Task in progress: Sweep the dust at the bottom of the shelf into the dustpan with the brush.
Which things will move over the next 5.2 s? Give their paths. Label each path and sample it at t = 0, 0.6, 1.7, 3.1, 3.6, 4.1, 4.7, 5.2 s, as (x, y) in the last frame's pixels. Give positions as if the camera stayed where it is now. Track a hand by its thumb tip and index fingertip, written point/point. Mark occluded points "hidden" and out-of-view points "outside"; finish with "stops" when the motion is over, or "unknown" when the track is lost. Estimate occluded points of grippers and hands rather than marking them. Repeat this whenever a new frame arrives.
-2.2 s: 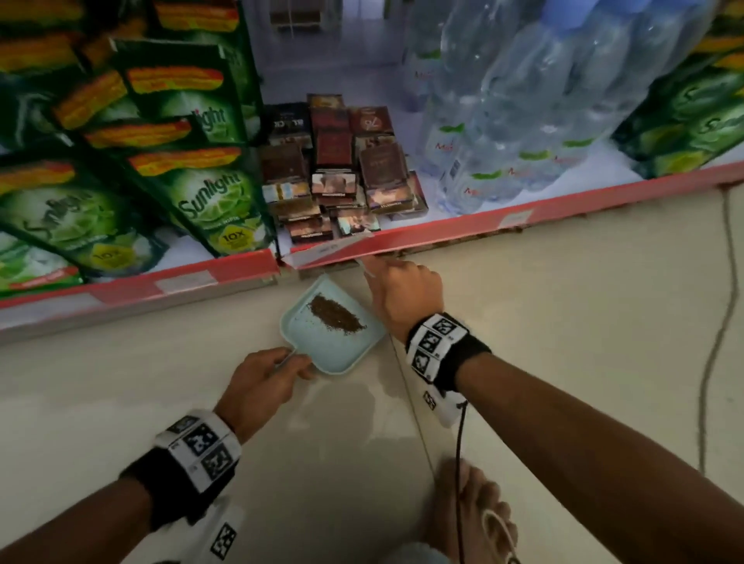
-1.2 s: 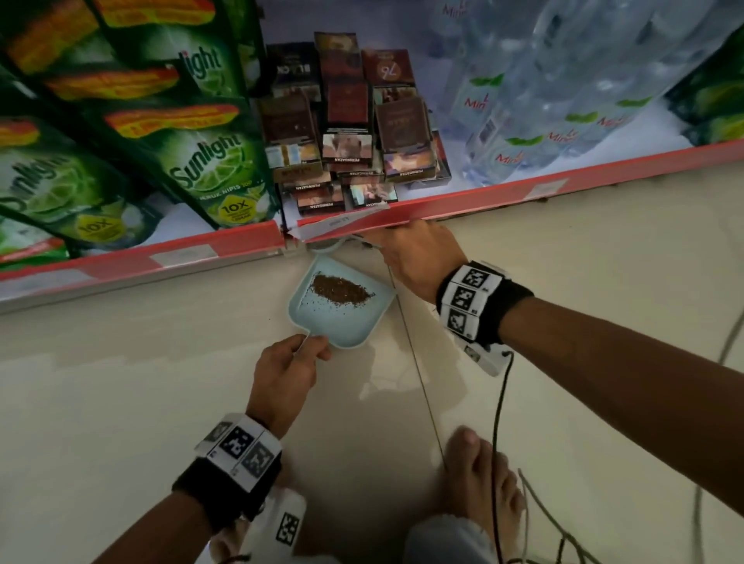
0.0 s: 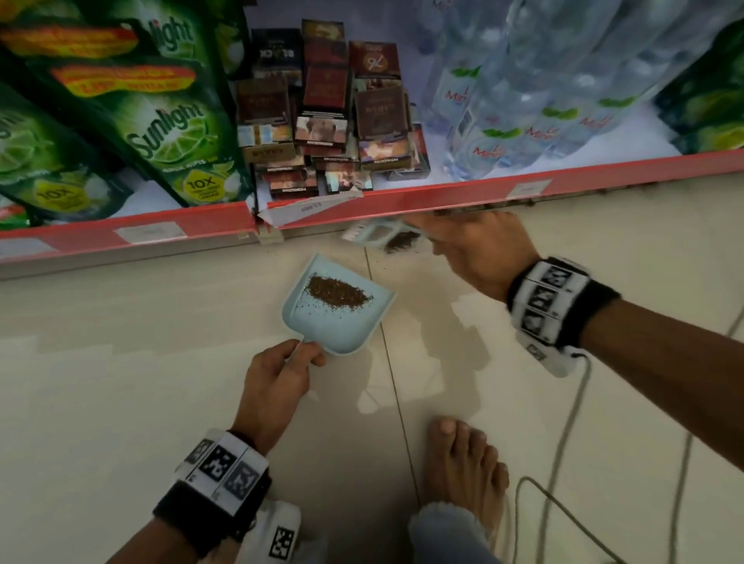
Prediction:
light blue dustpan: (337, 306) (321, 315) (326, 303) (351, 297) (359, 297) (359, 304) (392, 295) (410, 295)
small light blue hand brush: (380, 233) (405, 237) (353, 236) (481, 221) (480, 221) (472, 239) (426, 224) (474, 222)
left hand: (314, 344)/(319, 367) (301, 353)/(309, 377) (306, 341)/(314, 365) (327, 334)/(332, 357) (336, 334)/(340, 359) (336, 342)/(338, 366) (363, 328)/(368, 355) (384, 326)/(385, 349)
right hand: (440, 243)/(408, 214) (460, 250)/(434, 231) (390, 236)/(374, 226) (464, 208)/(462, 223) (524, 242)/(511, 226) (523, 252)/(505, 242) (473, 237)/(453, 222) (527, 230)/(514, 215)

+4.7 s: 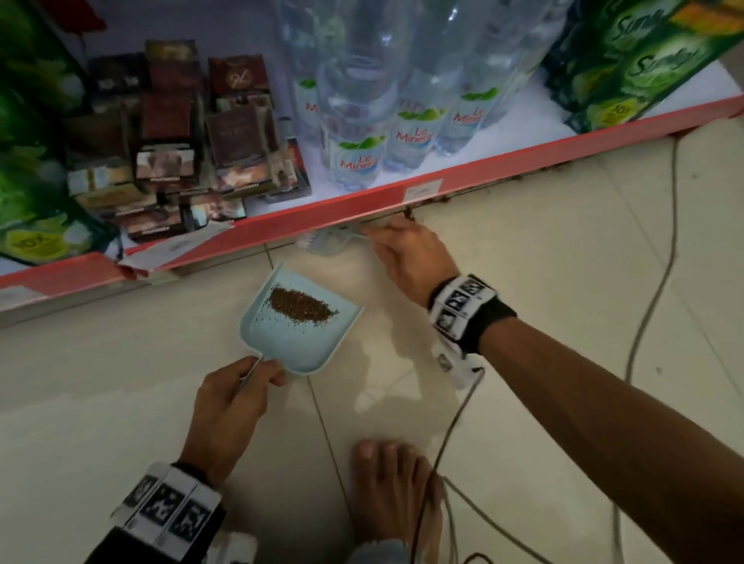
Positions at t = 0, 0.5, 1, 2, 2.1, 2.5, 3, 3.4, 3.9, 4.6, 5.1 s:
light blue dustpan: (299, 321) (313, 320) (364, 280) (369, 317) (369, 322) (430, 294) (561, 227) (591, 211) (587, 212) (575, 210) (571, 215)
small light blue hand brush: (330, 240) (376, 231) (451, 215) (412, 244) (416, 250) (484, 223) (644, 174) (681, 148) (696, 137) (674, 147) (621, 160)
left hand: (271, 360)/(277, 389) (285, 358)/(293, 381) (341, 312)/(343, 337) (347, 356)/(353, 380) (345, 360)/(353, 384) (403, 319)/(404, 346) (538, 245)/(523, 269) (569, 219)/(550, 242) (568, 224)/(548, 244) (557, 224)/(542, 246) (550, 230)/(538, 249)
right hand: (379, 247)/(359, 233) (428, 234)/(414, 219) (485, 238)/(472, 224) (459, 240)/(436, 235) (467, 243)/(444, 241) (542, 225)/(521, 217) (683, 179)/(673, 176) (705, 152)/(694, 151) (691, 138)/(680, 136) (678, 147)/(664, 140) (642, 163)/(626, 159)

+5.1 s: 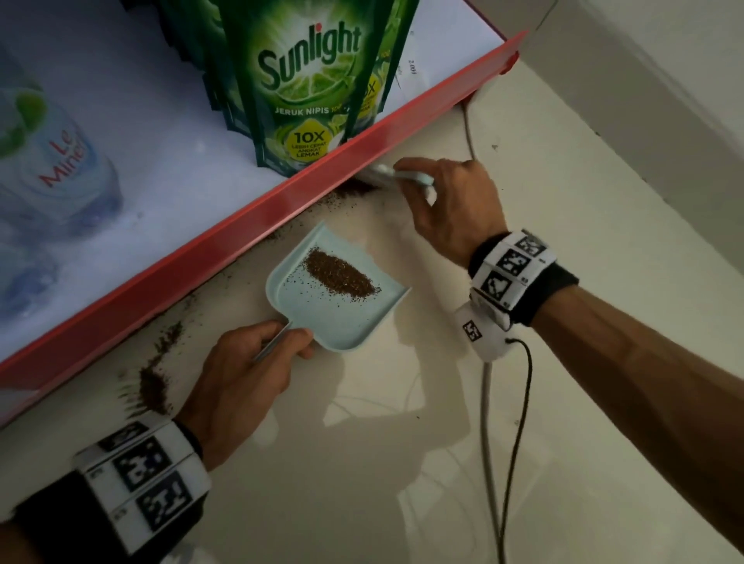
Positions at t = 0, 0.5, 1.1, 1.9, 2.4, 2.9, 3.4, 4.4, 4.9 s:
light blue dustpan: (335, 288) (322, 302) (302, 299) (291, 344) (270, 346) (244, 361) (215, 385) (175, 410) (171, 429)
small light blue hand brush: (384, 176) (368, 199) (393, 155) (338, 229) (410, 197) (418, 193) (347, 230) (320, 217) (348, 209)
left hand: (305, 331)/(309, 353) (292, 341)/(294, 368) (272, 347)/(279, 371) (259, 387)/(258, 422) (233, 396)/(232, 434) (209, 406)/(211, 448) (176, 434)/(178, 481) (133, 470)/(135, 517) (129, 488)/(124, 539)
right hand: (407, 175)/(392, 170) (400, 207)/(387, 212) (394, 161)/(394, 158) (366, 239)/(333, 221) (432, 214)/(416, 207) (441, 197)/(427, 194) (371, 240)/(352, 224) (323, 223)/(306, 218) (364, 218)/(341, 200)

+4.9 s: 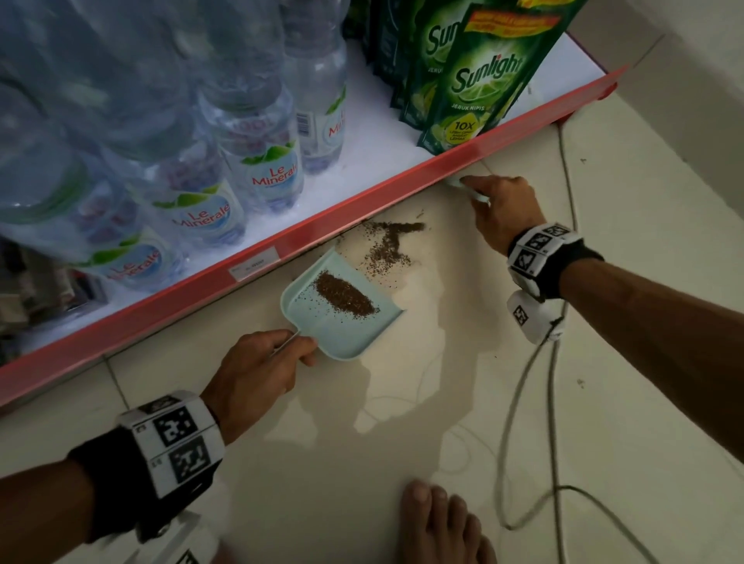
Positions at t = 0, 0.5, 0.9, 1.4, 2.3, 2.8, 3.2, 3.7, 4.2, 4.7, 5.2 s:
light blue dustpan: (339, 306) (335, 308) (331, 312) (322, 327) (278, 366) (272, 367) (284, 356) (267, 371) (261, 354) (255, 363) (248, 371)
small light blue hand brush: (464, 187) (451, 193) (376, 240) (408, 214) (308, 272) (394, 225) (415, 221) (364, 250) (319, 279) (320, 259) (292, 268)
left hand: (312, 336)/(306, 367) (307, 339)/(303, 370) (305, 345)/(303, 377) (303, 366)/(308, 397) (256, 413)/(264, 441) (251, 414)/(259, 442) (263, 401)/(271, 431) (240, 421)/(249, 452) (240, 402)/(246, 432) (233, 413)/(239, 441) (225, 422)/(232, 453)
right hand: (477, 194)/(459, 181) (464, 199)/(448, 186) (408, 247)/(380, 234) (416, 218)/(390, 200) (343, 273)/(311, 266) (412, 237)/(388, 228) (442, 239)/(426, 226) (387, 264)/(376, 254) (347, 279)/(323, 267) (347, 267)/(314, 254) (322, 274)/(283, 262)

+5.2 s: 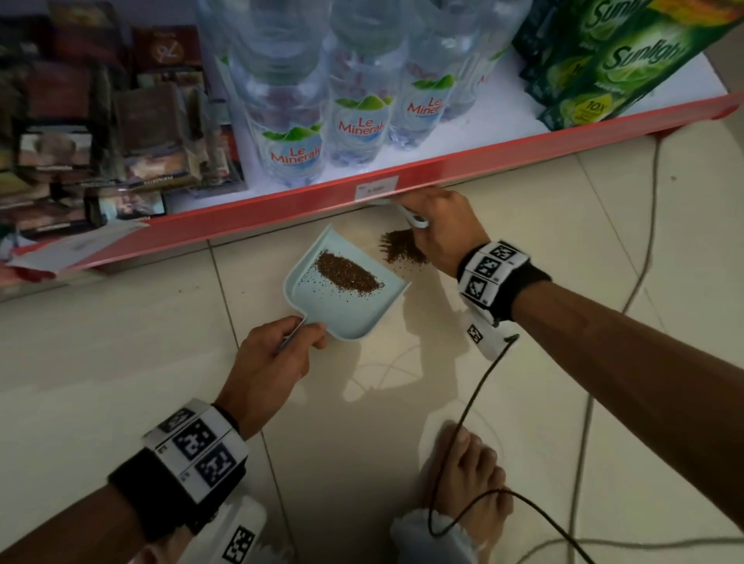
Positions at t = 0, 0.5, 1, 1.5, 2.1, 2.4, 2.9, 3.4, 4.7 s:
light blue dustpan: (344, 285) (347, 284) (338, 293) (339, 325) (350, 292) (353, 290) (351, 287) (352, 287) (367, 284)
small light blue hand brush: (393, 207) (394, 205) (422, 241) (425, 265) (435, 219) (442, 196) (435, 214) (418, 243) (514, 189)
left hand: (317, 323)/(317, 351) (320, 322)/(320, 349) (311, 331)/(311, 359) (312, 360)/(311, 386) (323, 328)/(321, 352) (327, 326)/(325, 351) (325, 324)/(323, 349) (325, 325)/(322, 351) (338, 319)/(335, 346)
right hand: (419, 219)/(385, 199) (430, 217)/(396, 192) (466, 248)/(436, 232) (466, 269)/(437, 265) (468, 238)/(443, 221) (480, 211)/(453, 192) (475, 224)/(453, 204) (456, 246)/(429, 233) (540, 205)/(523, 190)

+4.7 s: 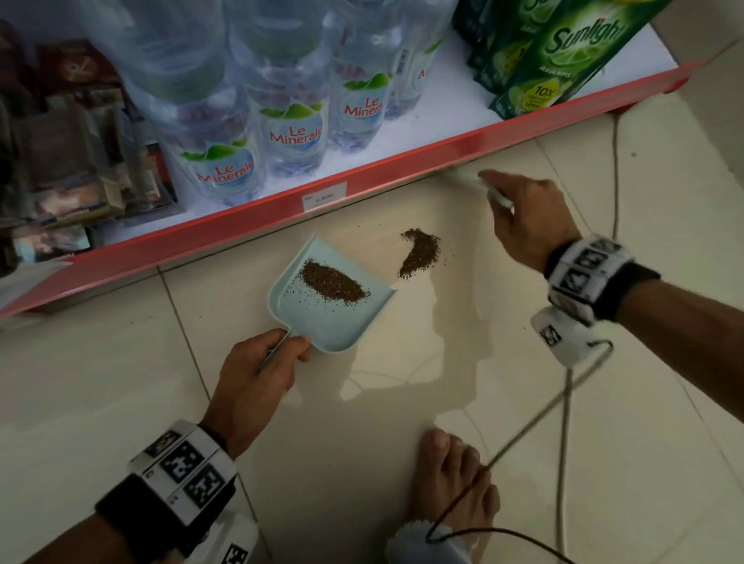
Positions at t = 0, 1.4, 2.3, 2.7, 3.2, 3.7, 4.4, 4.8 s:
light blue dustpan: (329, 295) (317, 297) (312, 301) (306, 305) (312, 305) (321, 306) (318, 305) (315, 316)
small light blue hand brush: (472, 183) (387, 225) (349, 209) (406, 243) (398, 243) (371, 217) (409, 226) (343, 227)
left hand: (301, 336)/(301, 364) (288, 340)/(291, 369) (284, 349)/(287, 373) (280, 353)/(283, 377) (284, 348)/(285, 378) (292, 347)/(293, 377) (289, 347)/(290, 376) (284, 359)/(285, 388)
right hand: (499, 197)/(481, 182) (431, 233)/(398, 217) (392, 219)/(366, 200) (448, 236)/(420, 228) (443, 246)/(411, 234) (416, 233)/(381, 218) (449, 230)/(421, 220) (398, 222)/(358, 213)

